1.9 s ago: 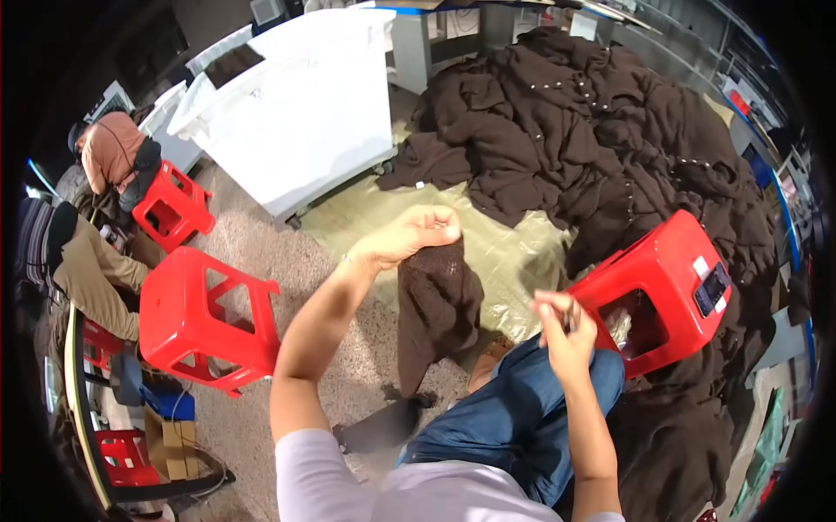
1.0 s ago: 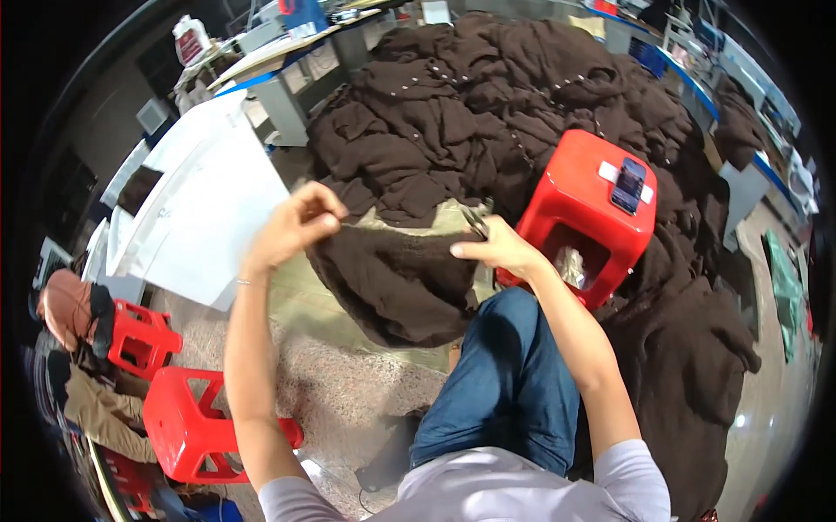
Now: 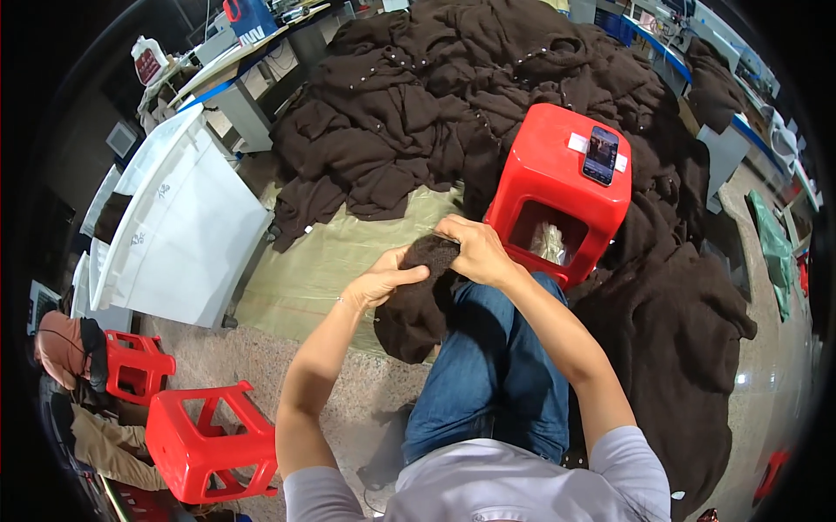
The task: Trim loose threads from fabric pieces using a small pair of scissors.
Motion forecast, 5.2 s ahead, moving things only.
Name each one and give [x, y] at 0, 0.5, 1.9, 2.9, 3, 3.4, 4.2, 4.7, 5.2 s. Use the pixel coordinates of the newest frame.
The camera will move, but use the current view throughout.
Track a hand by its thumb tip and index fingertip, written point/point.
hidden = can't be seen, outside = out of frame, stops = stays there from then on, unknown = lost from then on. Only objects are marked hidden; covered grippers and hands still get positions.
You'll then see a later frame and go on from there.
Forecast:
brown knit cardigan with buttons: [418, 298] [411, 266] [465, 320] stops
small black thread snips: [488, 216] [528, 191] [587, 371] [541, 378] [540, 375] [543, 377] [539, 375] [545, 373] [521, 330]
left hand: [428, 271]/[435, 253] [384, 173]/[391, 159] [418, 346]/[418, 339] [410, 344]/[411, 347] [407, 347]/[409, 350] [465, 363]/[459, 362] [433, 340]/[432, 337] [401, 354]/[402, 357] [442, 383]/[433, 396]
right hand: [437, 256]/[441, 234] [511, 197]/[516, 186] [578, 363]/[578, 361] [528, 371]/[528, 365] [528, 368]/[527, 363] [530, 370]/[529, 366] [526, 369]/[525, 365] [531, 361]/[530, 358] [506, 322]/[506, 316]

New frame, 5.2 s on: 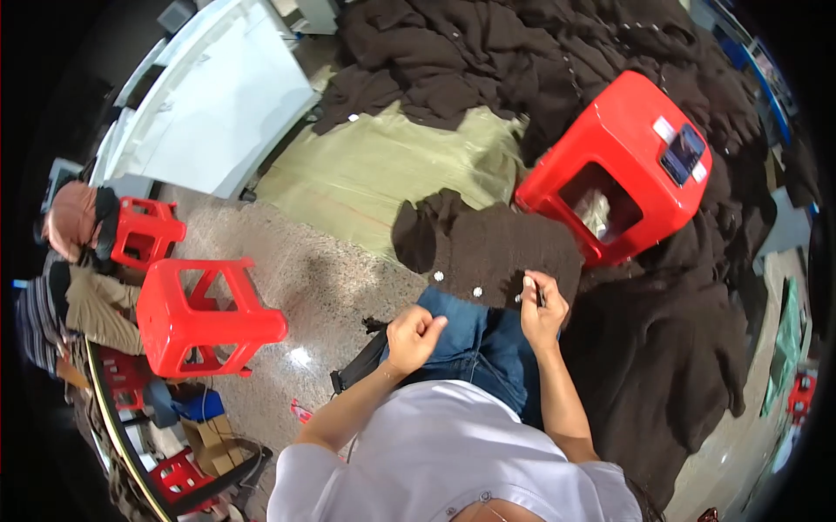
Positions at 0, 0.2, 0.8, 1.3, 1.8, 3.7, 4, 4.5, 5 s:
small black thread snips: [539, 296] [532, 291] [512, 205] hidden hidden hidden hidden hidden hidden
left hand: [441, 318]/[428, 328] [455, 329]/[433, 344] [441, 315]/[426, 332] [440, 308]/[427, 323] [440, 306]/[430, 321] [418, 326]/[410, 328] [384, 390]/[381, 384] [387, 404]/[385, 399] [383, 405]/[385, 396]
right hand: [528, 281]/[530, 276] [524, 279]/[524, 274] [511, 191]/[508, 199] [497, 187]/[505, 191] [498, 173]/[503, 176] [516, 186]/[518, 186] [519, 184]/[521, 184] stops

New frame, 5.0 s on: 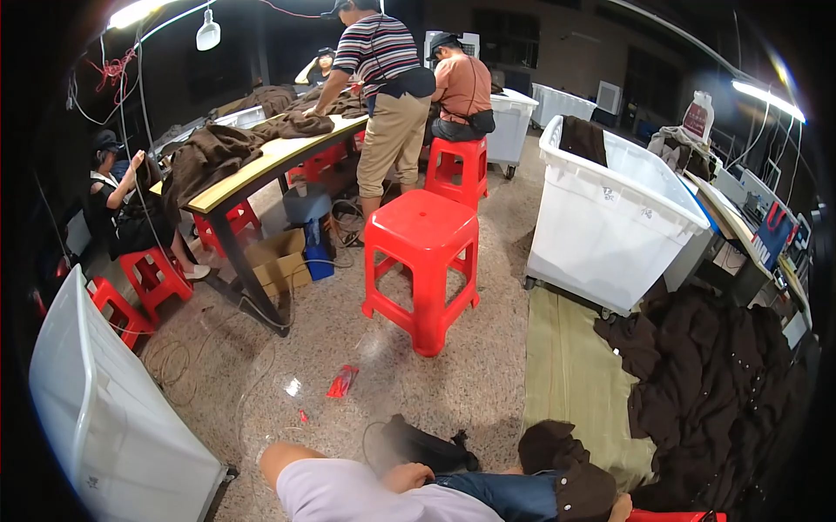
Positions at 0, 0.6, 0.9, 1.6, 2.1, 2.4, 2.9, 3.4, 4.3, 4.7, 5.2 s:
left hand: [424, 479]/[432, 478] [425, 479]/[434, 478] [425, 477]/[433, 477] [359, 209]/[327, 187] [401, 295]/[387, 276] [391, 270]/[369, 241] [305, 200]/[266, 207] [326, 224]/[325, 221] [430, 479]/[428, 474] stops

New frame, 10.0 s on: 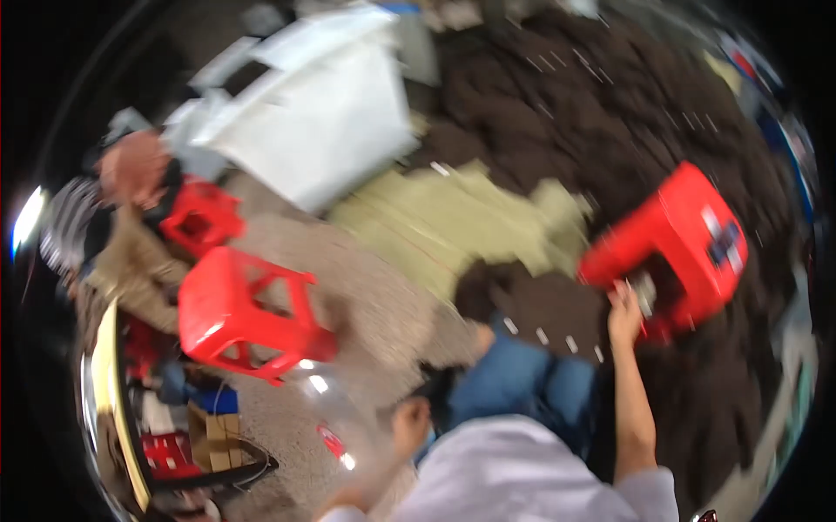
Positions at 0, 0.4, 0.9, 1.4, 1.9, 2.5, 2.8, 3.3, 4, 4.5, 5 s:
brown knit cardigan with buttons: [542, 309] [542, 309] [542, 309] [542, 309] [542, 309] [587, 319] stops
small black thread snips: hidden [629, 406] [621, 408] [617, 412] [616, 411] [614, 409] [619, 387] [603, 371] stops
left hand: [428, 407]/[428, 404] [494, 351]/[497, 348] [532, 359]/[532, 356] [581, 363]/[581, 351] [586, 373]/[588, 368] [610, 365]/[612, 362] [598, 361]/[599, 360] [598, 364]/[597, 365] [596, 374]/[593, 376] stops
right hand: [619, 295]/[620, 285] [628, 395]/[626, 390] [620, 398]/[619, 393] [617, 402]/[616, 396] [615, 402]/[615, 397] [616, 400]/[616, 395] [626, 391]/[604, 387] [609, 375]/[590, 390] stops

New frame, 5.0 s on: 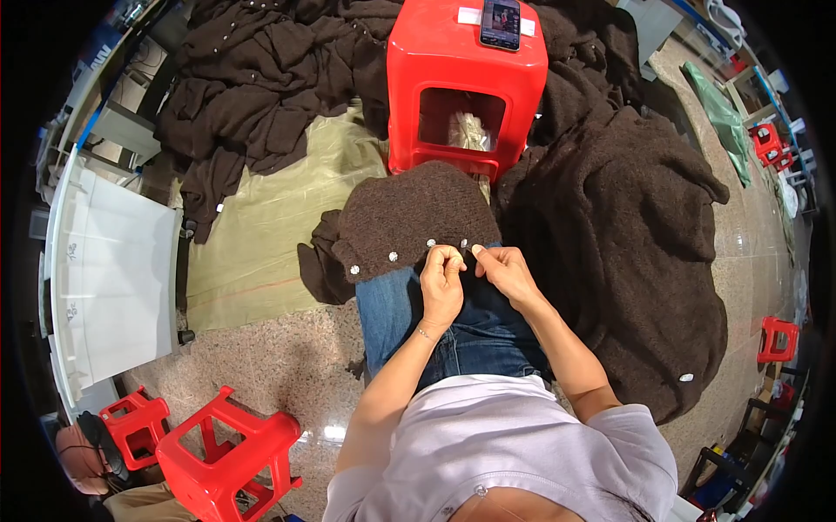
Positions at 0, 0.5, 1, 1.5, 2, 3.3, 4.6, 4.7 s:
small black thread snips: [470, 249] [496, 247] [498, 255] [461, 248] [452, 273] [457, 269] [457, 253] [413, 251]
left hand: [456, 255]/[458, 260] [433, 265]/[442, 269] [414, 249]/[422, 260] [417, 254]/[428, 263] [429, 266]/[432, 267] [432, 264]/[430, 263] [362, 287]/[344, 267] [363, 259]/[353, 235]
right hand: [475, 248]/[480, 276] [493, 247]/[491, 272] [487, 252]/[487, 273] [442, 258]/[447, 258] [446, 273]/[445, 265] [444, 262]/[455, 266] [434, 266]/[437, 252] [393, 259]/[394, 240]

